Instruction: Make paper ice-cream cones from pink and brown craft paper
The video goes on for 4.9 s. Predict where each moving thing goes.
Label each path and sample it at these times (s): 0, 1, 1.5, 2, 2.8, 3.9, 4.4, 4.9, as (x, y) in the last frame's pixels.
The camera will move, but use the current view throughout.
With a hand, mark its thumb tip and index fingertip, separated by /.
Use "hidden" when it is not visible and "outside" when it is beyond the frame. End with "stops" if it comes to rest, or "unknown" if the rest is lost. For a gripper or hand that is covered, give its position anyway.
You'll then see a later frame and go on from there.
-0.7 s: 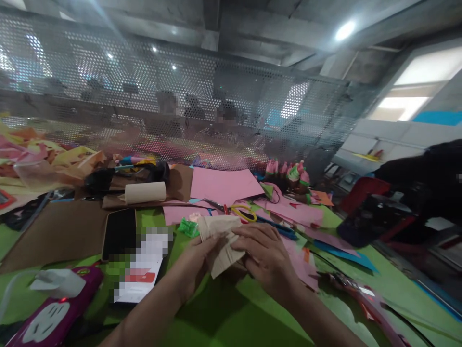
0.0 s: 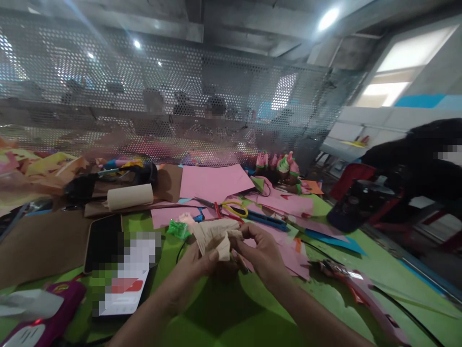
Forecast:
brown paper cone: hidden hidden (224, 267) (224, 267) hidden (225, 261) (218, 244) (217, 250)
beige tissue piece: (218, 237) (219, 235) (220, 235) (219, 235) (221, 246) (235, 221) (234, 235) (231, 253)
left hand: (223, 247)/(232, 230) (215, 235)/(219, 225) (216, 236)/(217, 227) (214, 238)/(218, 226) (233, 255)/(229, 247) (217, 272)/(227, 259) (220, 253)/(219, 238) (216, 260)/(222, 246)
right hand: (230, 236)/(238, 243) (232, 237)/(241, 239) (236, 234)/(238, 225) (230, 246)/(225, 240) (230, 239)/(234, 236) (243, 229)/(242, 226) (245, 243)/(239, 241) (233, 259)/(218, 259)

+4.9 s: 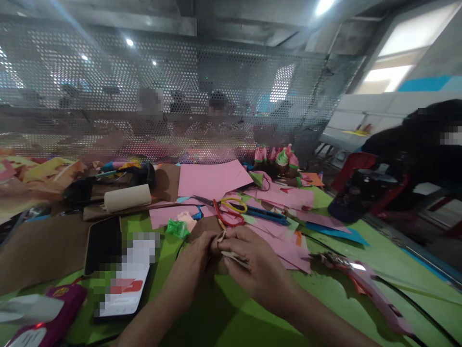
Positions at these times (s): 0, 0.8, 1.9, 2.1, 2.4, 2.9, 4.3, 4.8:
beige tissue piece: (228, 250) (235, 244) (226, 251) (222, 246) (216, 240) hidden hidden hidden
left hand: (215, 257)/(221, 243) (224, 259)/(224, 247) (224, 261)/(223, 238) (222, 270)/(223, 241) (223, 259)/(224, 240) (221, 260)/(223, 238) (225, 255)/(222, 241) (232, 267)/(232, 242)
right hand: (231, 255)/(215, 256) (229, 249)/(231, 233) (225, 254)/(217, 246) (216, 268)/(220, 265) (226, 257)/(218, 240) (226, 255)/(218, 242) (225, 263)/(211, 247) (222, 278)/(214, 268)

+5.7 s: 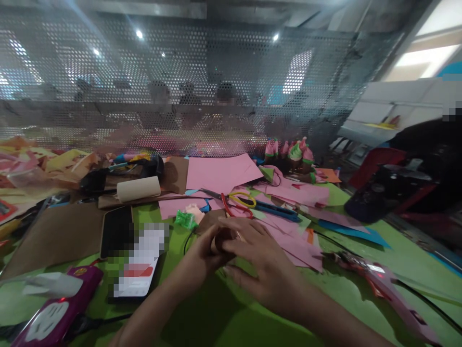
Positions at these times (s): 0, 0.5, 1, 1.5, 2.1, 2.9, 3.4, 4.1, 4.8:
brown paper cone: (223, 241) (225, 248) (222, 245) (222, 243) (224, 253) (221, 245) (220, 247) (218, 232) (228, 236)
left hand: (237, 255)/(235, 234) (234, 260)/(230, 243) (237, 261)/(236, 243) (239, 263)/(236, 244) (240, 267)/(241, 232) (240, 261)/(237, 236) (240, 263)/(240, 232) (228, 253)/(229, 230) (241, 253)/(241, 236)
right hand: (230, 264)/(219, 253) (230, 263)/(225, 256) (231, 271)/(216, 259) (230, 262)/(220, 255) (227, 269)/(225, 266) (231, 266)/(220, 256) (229, 271)/(217, 261) (236, 246)/(224, 225) (231, 249)/(226, 220)

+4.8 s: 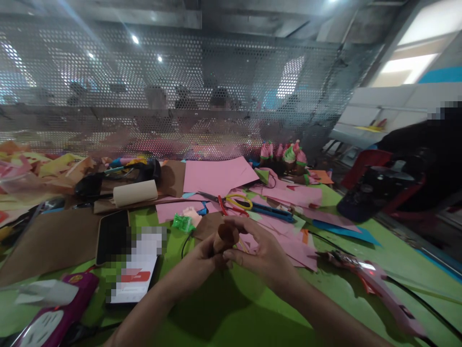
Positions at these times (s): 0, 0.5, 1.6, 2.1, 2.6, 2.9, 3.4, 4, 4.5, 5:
brown paper cone: (225, 238) (228, 234) (222, 256) stops
beige tissue roll: (135, 192) (135, 192) (135, 192) (135, 192) (132, 190) (134, 190) (147, 149) (221, 213) (219, 212) (212, 241)
left hand: (237, 254)/(237, 238) (228, 243)/(235, 239) (190, 232)/(199, 216) (244, 267)/(236, 263) (248, 270)/(248, 257) (238, 259)/(243, 248) (217, 231)/(215, 215) (195, 219)/(199, 201) (191, 208)/(206, 204) (202, 210)/(220, 211)
right hand: (228, 250)/(223, 222) (233, 237)/(233, 214) (235, 237)/(229, 219) (203, 192)/(195, 184) (145, 196)/(138, 177) (143, 198)/(138, 182) (154, 167)/(152, 142) (225, 246)/(217, 214) (233, 197)/(225, 199) (247, 179)/(249, 211)

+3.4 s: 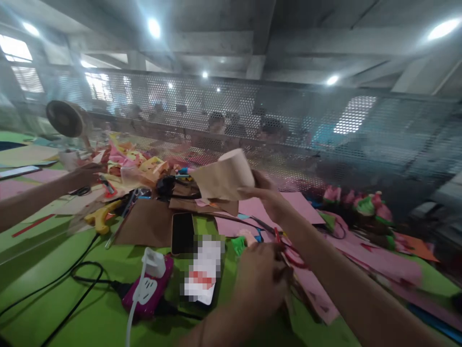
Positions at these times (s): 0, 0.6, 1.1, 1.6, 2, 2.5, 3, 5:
beige tissue roll: (235, 174) (309, 257) (299, 253) (295, 283) (229, 197) (217, 207) stops
beige tissue piece: hidden hidden hidden (345, 269) (340, 267) (323, 276) (321, 278) hidden
left hand: (291, 272)/(287, 253) (287, 254)/(278, 234) (275, 240)/(277, 238) (297, 248)/(303, 253) (251, 196)/(230, 182) (257, 213)/(254, 192) (299, 278)/(319, 260) (230, 262)/(232, 252)
right hand: (238, 191)/(237, 169) (324, 295)/(300, 256) (324, 245)/(306, 242) (358, 236)/(354, 268) (351, 253)/(334, 247) (332, 266)/(317, 257) (331, 276)/(321, 270) unknown

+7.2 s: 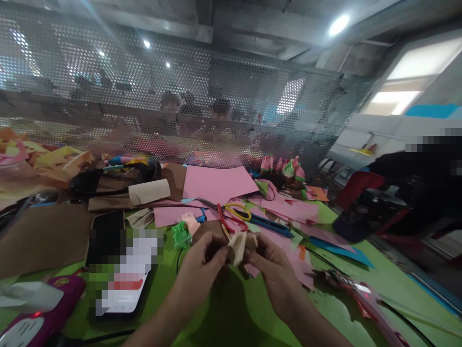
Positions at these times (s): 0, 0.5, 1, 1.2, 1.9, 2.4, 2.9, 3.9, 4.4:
brown paper cone: hidden (217, 260) (213, 249) (219, 252) (223, 266) (224, 268) (221, 263) (218, 262) (219, 259)
beige tissue piece: (240, 247) (254, 236) (256, 235) (255, 237) (244, 254) (241, 267) (230, 274) hidden hidden
left hand: (225, 241)/(225, 246) (218, 261)/(205, 259) (212, 255)/(210, 245) (214, 265)/(217, 247) (232, 279)/(239, 253) (236, 282)/(236, 268) (231, 276)/(229, 267) (234, 275)/(231, 259) (233, 274)/(230, 258)
right hand: (242, 245)/(244, 244) (249, 240)/(256, 237) (257, 240)/(264, 237) (254, 247)/(258, 242) (243, 254)/(242, 237) (248, 266)/(241, 268) (232, 293)/(227, 278) (229, 287)/(221, 271) (234, 285)/(223, 271)

